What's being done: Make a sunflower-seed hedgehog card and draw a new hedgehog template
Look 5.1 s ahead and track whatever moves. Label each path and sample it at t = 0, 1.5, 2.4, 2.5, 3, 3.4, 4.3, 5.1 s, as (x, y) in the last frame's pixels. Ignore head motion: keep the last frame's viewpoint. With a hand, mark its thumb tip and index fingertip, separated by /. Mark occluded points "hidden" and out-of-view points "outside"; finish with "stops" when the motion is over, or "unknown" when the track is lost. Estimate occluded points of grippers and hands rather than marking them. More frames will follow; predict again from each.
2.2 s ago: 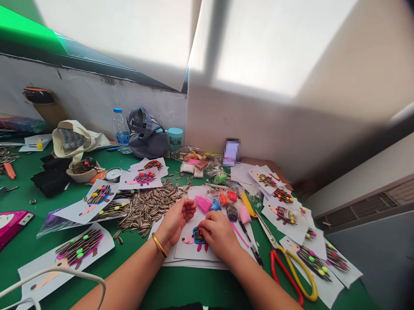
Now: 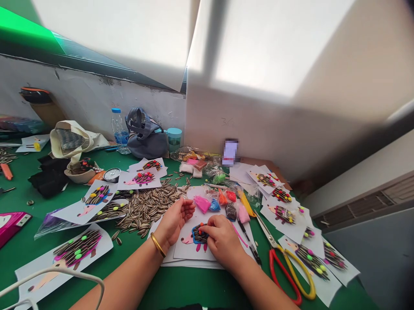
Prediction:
right hand: (211, 234)/(199, 229) (225, 213)/(223, 212) (202, 204)/(202, 197) (204, 206)/(202, 198) (208, 210)/(202, 207) (208, 210)/(203, 207) (211, 209)/(209, 205) (211, 208)/(210, 203)

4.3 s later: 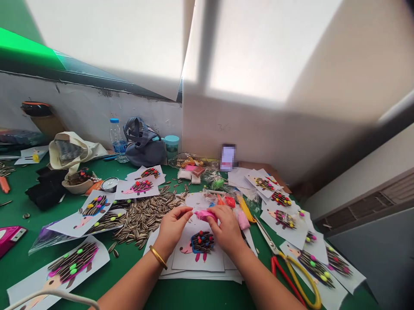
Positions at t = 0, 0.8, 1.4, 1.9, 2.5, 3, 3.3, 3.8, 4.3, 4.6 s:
small pink clay ball: hidden (191, 211) (201, 221) hidden hidden hidden hidden hidden (212, 231) (212, 240)
left hand: (194, 213)/(192, 209) (192, 210)/(192, 206) (202, 220)/(201, 224) (194, 211)/(219, 216) (190, 213)/(221, 219) (189, 214)/(222, 219) (187, 213)/(220, 218) (186, 213)/(219, 216) (185, 217)/(205, 210) (175, 213)/(183, 205)
right hand: (209, 216)/(207, 212) (210, 215)/(209, 209) (202, 223)/(200, 222) (207, 237)/(204, 218) (205, 277)/(206, 231) (205, 290)/(204, 234) (204, 294)/(202, 236) (208, 267)/(210, 225) (216, 235)/(213, 233) (215, 240)/(212, 241)

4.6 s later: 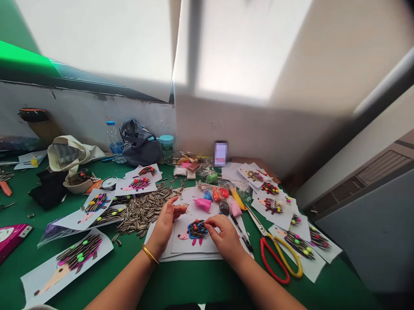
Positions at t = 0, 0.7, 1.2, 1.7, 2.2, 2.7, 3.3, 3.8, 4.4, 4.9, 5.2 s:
hedgehog card with blue clay and seeds: (195, 234) (195, 234) (195, 234) (195, 234) (195, 234) (195, 234) (196, 233) (198, 216) (202, 197) (198, 200) (198, 199)
left hand: (171, 203)/(178, 198) (171, 205)/(179, 201) (172, 205)/(179, 201) (172, 205)/(180, 201) (168, 204)/(177, 200) (181, 218)/(183, 216) (181, 220)/(181, 221) (183, 206)/(183, 205) (184, 189)/(196, 189) (181, 195)/(194, 194) (177, 194)/(193, 193)
right hand: (208, 225)/(205, 226) (203, 230)/(201, 230) (203, 230)/(201, 230) (202, 230)/(201, 230) (211, 222)/(206, 221) (218, 221)/(212, 216) (217, 223)/(212, 214) (220, 212)/(216, 211) (222, 188)/(218, 188) (216, 206)/(210, 209) (214, 206)/(210, 203)

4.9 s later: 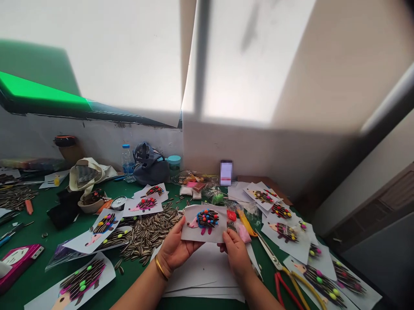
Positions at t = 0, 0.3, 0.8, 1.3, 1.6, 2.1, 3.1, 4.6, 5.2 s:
hedgehog card with blue clay and seeds: (205, 223) (205, 222) (203, 220) (185, 213) (163, 204) (138, 204) (118, 209) stops
white paper sheet: (205, 263) (205, 263) (205, 263) (205, 263) (205, 263) (205, 263) (205, 263) (205, 257) (202, 241)
left hand: (188, 217)/(201, 216) (184, 216)/(200, 215) (193, 224)/(200, 214) (186, 219)/(184, 209) (160, 209)/(160, 203) (134, 208)/(139, 200) (131, 210)/(136, 205) (197, 259)/(202, 243) (184, 228)/(190, 228)
right hand: (223, 231)/(218, 234) (222, 230)/(217, 226) (219, 233)/(217, 225) (217, 235)/(215, 225) (217, 236)/(214, 226) (215, 237)/(213, 227) (214, 238)/(211, 230) (223, 277)/(217, 275) (230, 254)/(224, 257)

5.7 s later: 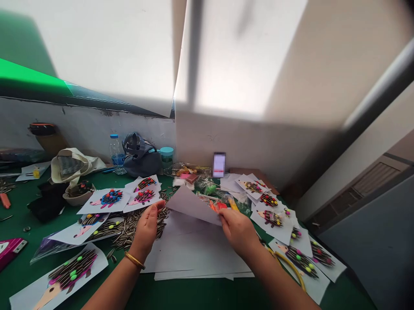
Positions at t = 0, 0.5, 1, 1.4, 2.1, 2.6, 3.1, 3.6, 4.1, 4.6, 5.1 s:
white paper sheet: (194, 206) (190, 209) (153, 272) (177, 264) (189, 254) (191, 255) (191, 255) (175, 236) (166, 231) stops
small strip of blue clay: hidden hidden (205, 254) (197, 221) (195, 210) (200, 218) (205, 215) hidden hidden hidden hidden
left hand: (156, 206)/(165, 203) (170, 213)/(186, 220) (171, 217)/(187, 215) (173, 220)/(179, 213) (171, 212)/(181, 208) (178, 217)/(191, 214) (179, 220)/(190, 214) (150, 209)/(163, 205) (136, 207)/(151, 198) (137, 205)/(153, 198) (140, 206)/(154, 200)
right hand: (222, 216)/(218, 217) (213, 249)/(200, 244) (198, 304)/(193, 308) (217, 250)/(208, 255) (226, 231)/(214, 226) (200, 225)/(200, 214) (207, 218)/(202, 214) (234, 213)/(232, 211) (222, 214)/(221, 218) (209, 197)/(206, 197) (205, 198)/(204, 198)

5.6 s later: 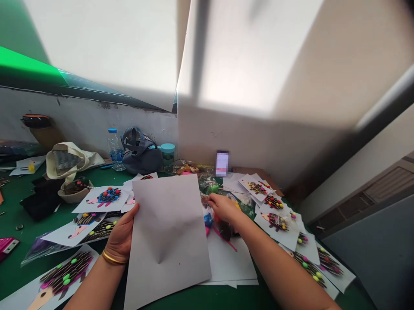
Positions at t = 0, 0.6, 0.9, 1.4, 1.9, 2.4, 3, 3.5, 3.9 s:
white paper sheet: (168, 235) (175, 250) (182, 252) (193, 266) stops
bag of blue clay: (208, 219) (212, 209) (213, 204) (202, 229) (193, 230) (193, 232) (192, 236) (190, 239) (189, 239)
left hand: (139, 206)/(154, 202) (159, 212)/(165, 202) (165, 211)/(163, 198) (198, 231)/(202, 214) (195, 232)/(197, 223) (197, 235)/(200, 228) (200, 242)/(201, 232) (199, 244)/(203, 234) (197, 241)/(204, 232)
right hand: (210, 202)/(210, 204) (209, 212)/(208, 212) (214, 197)/(215, 200) (205, 219)/(203, 216) (206, 230)/(202, 226) (207, 228)/(199, 227) (205, 230)/(199, 229) (208, 235)/(202, 235) (212, 236)/(204, 236)

